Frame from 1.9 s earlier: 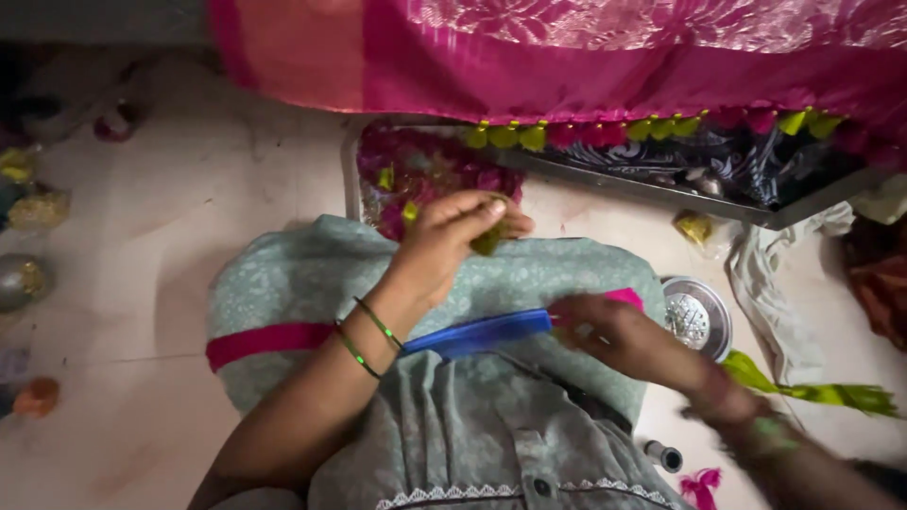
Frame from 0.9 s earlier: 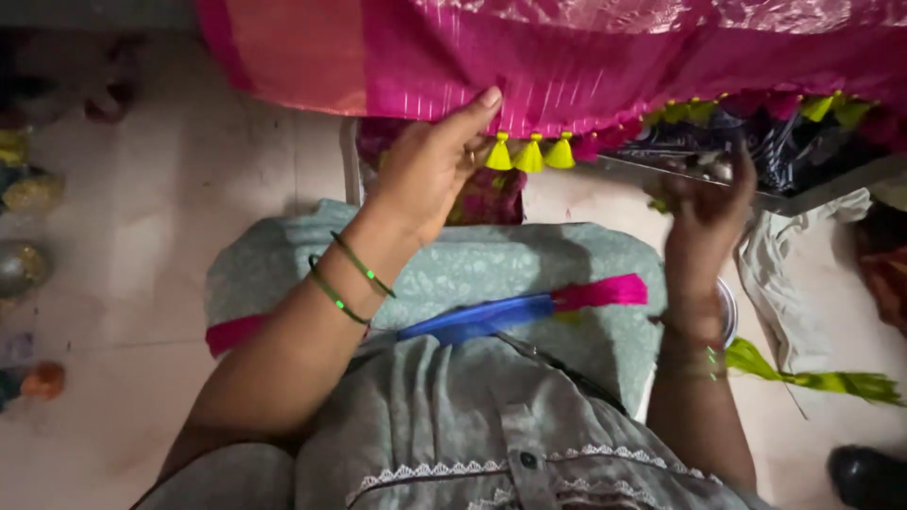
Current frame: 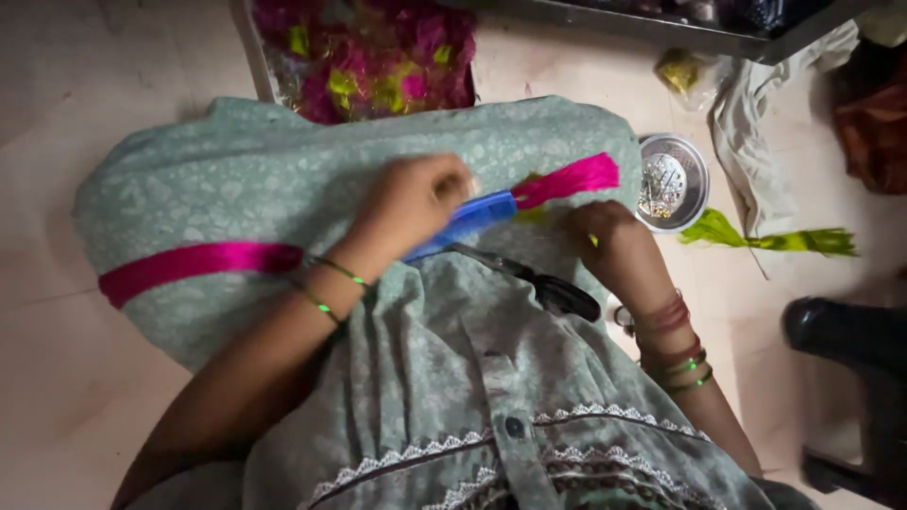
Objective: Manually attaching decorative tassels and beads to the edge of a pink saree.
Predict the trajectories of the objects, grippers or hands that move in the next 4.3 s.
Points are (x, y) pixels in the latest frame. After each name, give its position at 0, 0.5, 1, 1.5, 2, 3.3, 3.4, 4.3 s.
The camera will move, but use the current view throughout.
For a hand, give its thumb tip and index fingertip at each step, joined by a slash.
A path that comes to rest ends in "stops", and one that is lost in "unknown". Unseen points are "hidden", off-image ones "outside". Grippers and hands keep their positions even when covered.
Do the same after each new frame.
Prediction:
blue plastic comb: (456, 227) (446, 191) (425, 184) (428, 183) (429, 182) (426, 223) (422, 208) (422, 208)
short green thread bundle: (588, 237) (523, 214) (516, 214) (510, 215) stops
short pink thread bundle: (570, 180) (570, 180) (570, 180) (570, 180) (562, 186) (679, 87) (723, 69) (465, 123)
left hand: (466, 188)/(465, 167) (449, 198)/(445, 156) (426, 194)/(423, 165) (429, 194)/(424, 157) (432, 198)/(424, 161) (462, 180)/(456, 175) (431, 133)/(416, 107) (438, 32)/(446, 25)
right hand: (577, 234)/(571, 225) (534, 197)/(522, 187) (516, 200)/(503, 182) (486, 225)/(482, 206) (488, 232)/(472, 222) outside outside (483, 56)/(471, 60)

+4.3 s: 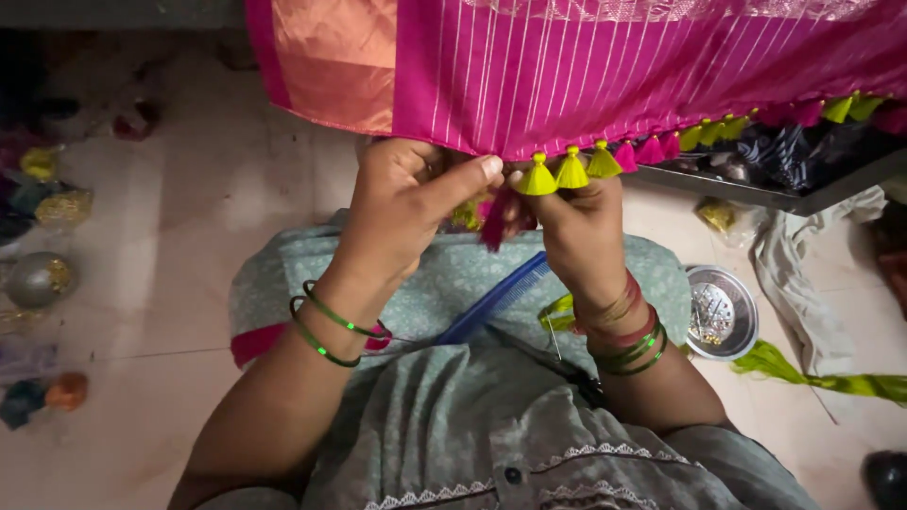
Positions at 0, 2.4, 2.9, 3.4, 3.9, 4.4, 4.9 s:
pink saree with orange border: (574, 68) outside outside outside outside (607, 4) (600, 12)
short pink thread bundle: (499, 217) hidden hidden hidden hidden (482, 166) (484, 155)
left hand: (488, 167)/(494, 163) (542, 128)/(545, 131) (544, 141)/(541, 158) (530, 152)/(514, 190) (511, 157)/(518, 176) (497, 133)/(517, 151) (495, 120)/(518, 132)

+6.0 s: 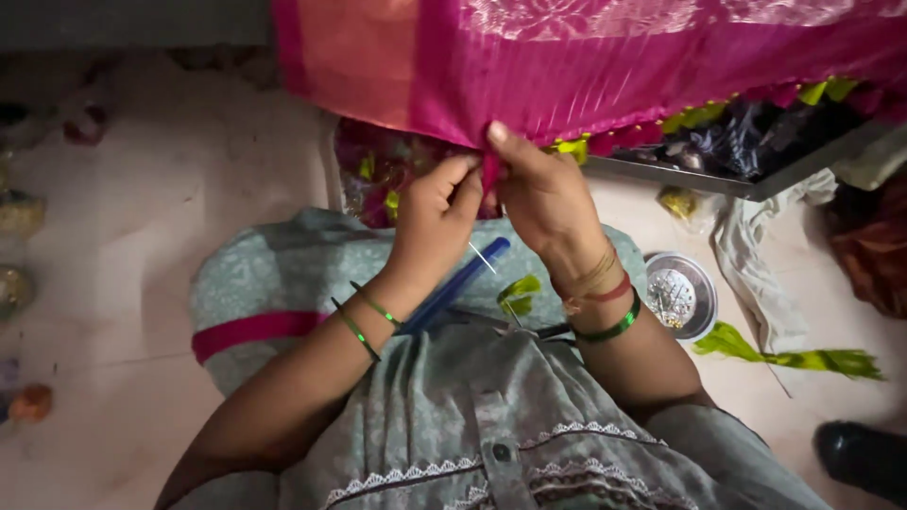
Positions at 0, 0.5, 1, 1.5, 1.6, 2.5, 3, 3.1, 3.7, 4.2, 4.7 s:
blue plastic comb: (453, 286) (453, 286) (453, 286) (492, 303) (485, 291) (604, 188) (622, 181) (611, 160) (544, 262) (455, 297) (455, 297)
pink saree with orange border: (574, 60) (572, 96) (598, 80) (593, 80) (598, 72) (610, 60) (607, 66) (612, 62) (595, 66) outside outside
short pink thread bundle: (490, 173) (480, 178) (486, 174) (486, 168) (484, 167) (490, 168) (494, 165) (487, 189) (490, 189) (512, 163) (505, 191)
silver sewing needle: (482, 258) (479, 236) hidden hidden hidden hidden hidden hidden hidden hidden hidden
left hand: (482, 167)/(490, 162) (506, 132)/(509, 108) (505, 134)/(515, 131) (507, 127)/(515, 124) (502, 125)/(512, 124) (505, 134)/(513, 130) (507, 134)/(509, 135) (504, 133)/(502, 144) (509, 146)/(505, 158) (514, 184)/(496, 174) (519, 158)/(522, 169)
right hand: (520, 124)/(495, 129) (508, 217)/(492, 224) (475, 312)/(456, 304) (470, 331)/(450, 313) (467, 318)/(455, 303) (573, 198)/(546, 171) (569, 210)/(548, 202) (581, 177)/(559, 153) (528, 278)/(504, 261) (528, 128)/(510, 120) (529, 170)/(518, 155)

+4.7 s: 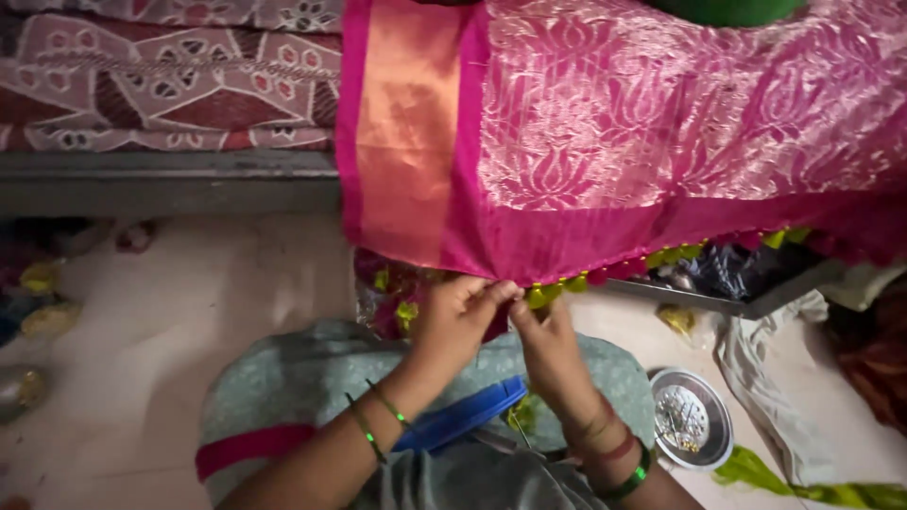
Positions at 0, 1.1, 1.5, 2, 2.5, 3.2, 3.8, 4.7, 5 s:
pink saree with orange border: (616, 135) (592, 138) (594, 148) (567, 166) (544, 203) (534, 212) (528, 213) (529, 217) (523, 221)
short pink thread bundle: (497, 315) (488, 305) (484, 305) (480, 305) (475, 305) (484, 300) (473, 304) stops
thin gold thread: hidden hidden hidden (482, 305) (458, 298) (490, 336) (450, 310) (473, 335) (471, 341)
left hand: (508, 288)/(512, 296) (508, 277)/(505, 294) (507, 278)/(504, 292) (491, 273)/(500, 282) (466, 265)/(476, 269) (483, 278)/(498, 285) (463, 274)/(476, 278) (468, 280)/(484, 284) (467, 276)/(485, 284)
right hand: (517, 296)/(508, 282) outside/(444, 4) (464, 62)/(469, 62) (503, 309)/(502, 305) (753, 340)/(754, 332) (524, 343)/(526, 339) (662, 357)/(646, 336) (492, 366)/(474, 313) (523, 385)/(518, 322)

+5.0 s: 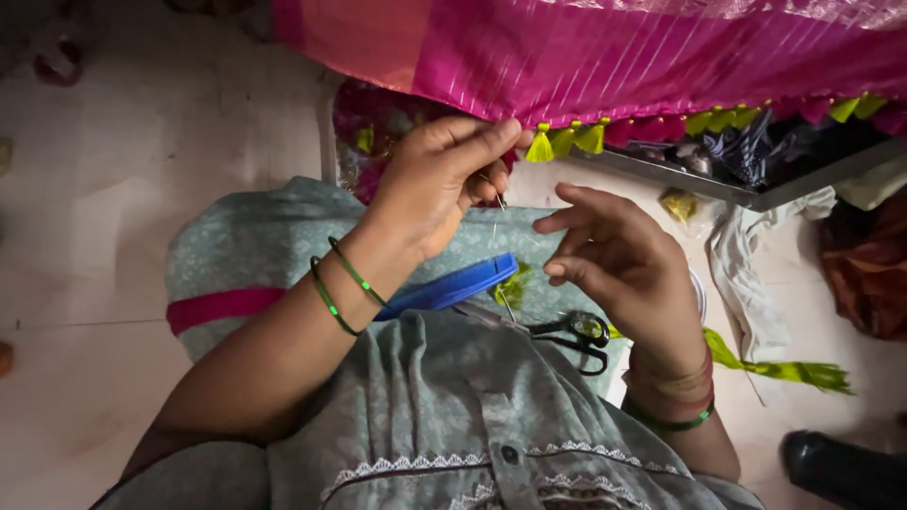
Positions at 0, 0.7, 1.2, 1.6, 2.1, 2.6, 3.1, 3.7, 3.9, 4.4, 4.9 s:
pink saree with orange border: (588, 54) (592, 45) (629, 39) (679, 11) (673, 19) (638, 37) (666, 15) (650, 28) (671, 14) (649, 19) (619, 25)
short pink thread bundle: (505, 160) (509, 167) (486, 198) (497, 183) (494, 188) (490, 193) (494, 191) (499, 189) (501, 184) (504, 180) (498, 164)
thin gold thread: (499, 213) (502, 194) hidden hidden hidden hidden hidden hidden hidden (525, 139) (503, 142)
left hand: (502, 129)/(522, 142) (515, 135)/(529, 148) (532, 169)/(521, 174) (517, 147)/(515, 144) (526, 147)/(521, 142) (512, 156)/(511, 152) (512, 156)/(506, 145) (510, 157)/(504, 147) (501, 152)/(494, 145) (514, 148)/(511, 143) (492, 127)/(481, 130)
right hand: (557, 264)/(563, 191) (508, 226)/(529, 174) (585, 127)/(585, 116) (516, 129)/(507, 108) (546, 114)/(548, 92) (568, 185)/(551, 180) (521, 128)/(516, 111) (557, 165)/(540, 159) (500, 120)/(503, 108) (540, 143)/(548, 138) (524, 137)/(518, 138)

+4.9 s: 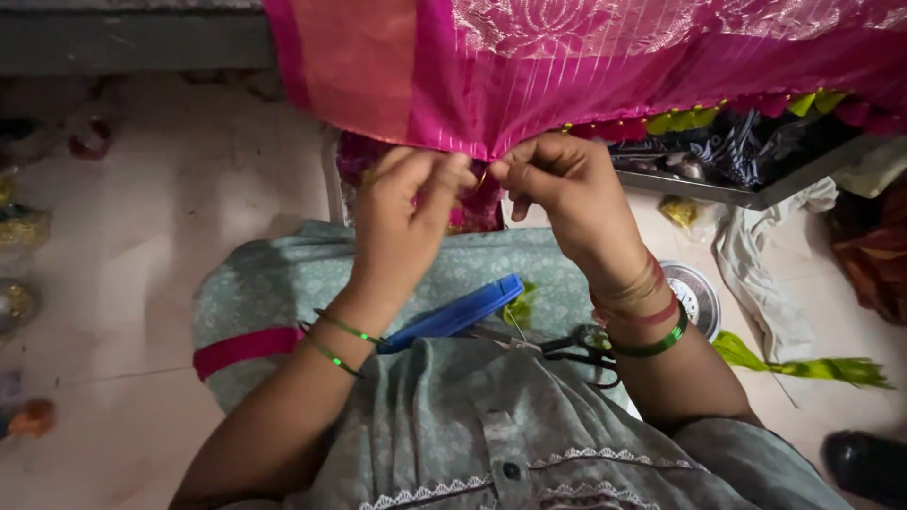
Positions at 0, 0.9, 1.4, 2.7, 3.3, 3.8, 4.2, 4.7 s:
pink saree with orange border: (574, 64) (560, 79) (554, 73) (564, 71) (579, 74) (565, 73) (567, 72) (557, 73)
short pink thread bundle: (480, 195) (486, 213) (477, 211) (491, 190) (494, 190) (490, 197) (497, 205) (468, 207)
thin gold thread: (482, 176) hidden hidden (498, 172) (495, 170) (492, 167) (506, 176) hidden
left hand: (468, 164)/(460, 168) (488, 189)/(486, 179) (475, 182)/(471, 185) (481, 209)/(481, 193) (479, 152)/(477, 152) (471, 168)/(466, 173) (499, 184)/(492, 171) (460, 172)/(458, 173)
right hand: (502, 169)/(496, 170) (517, 189)/(515, 178) (494, 178)/(493, 159) (516, 188)/(519, 181) (541, 181)/(520, 166) (538, 185)/(530, 168) (531, 176)/(529, 159) (488, 179)/(477, 162)

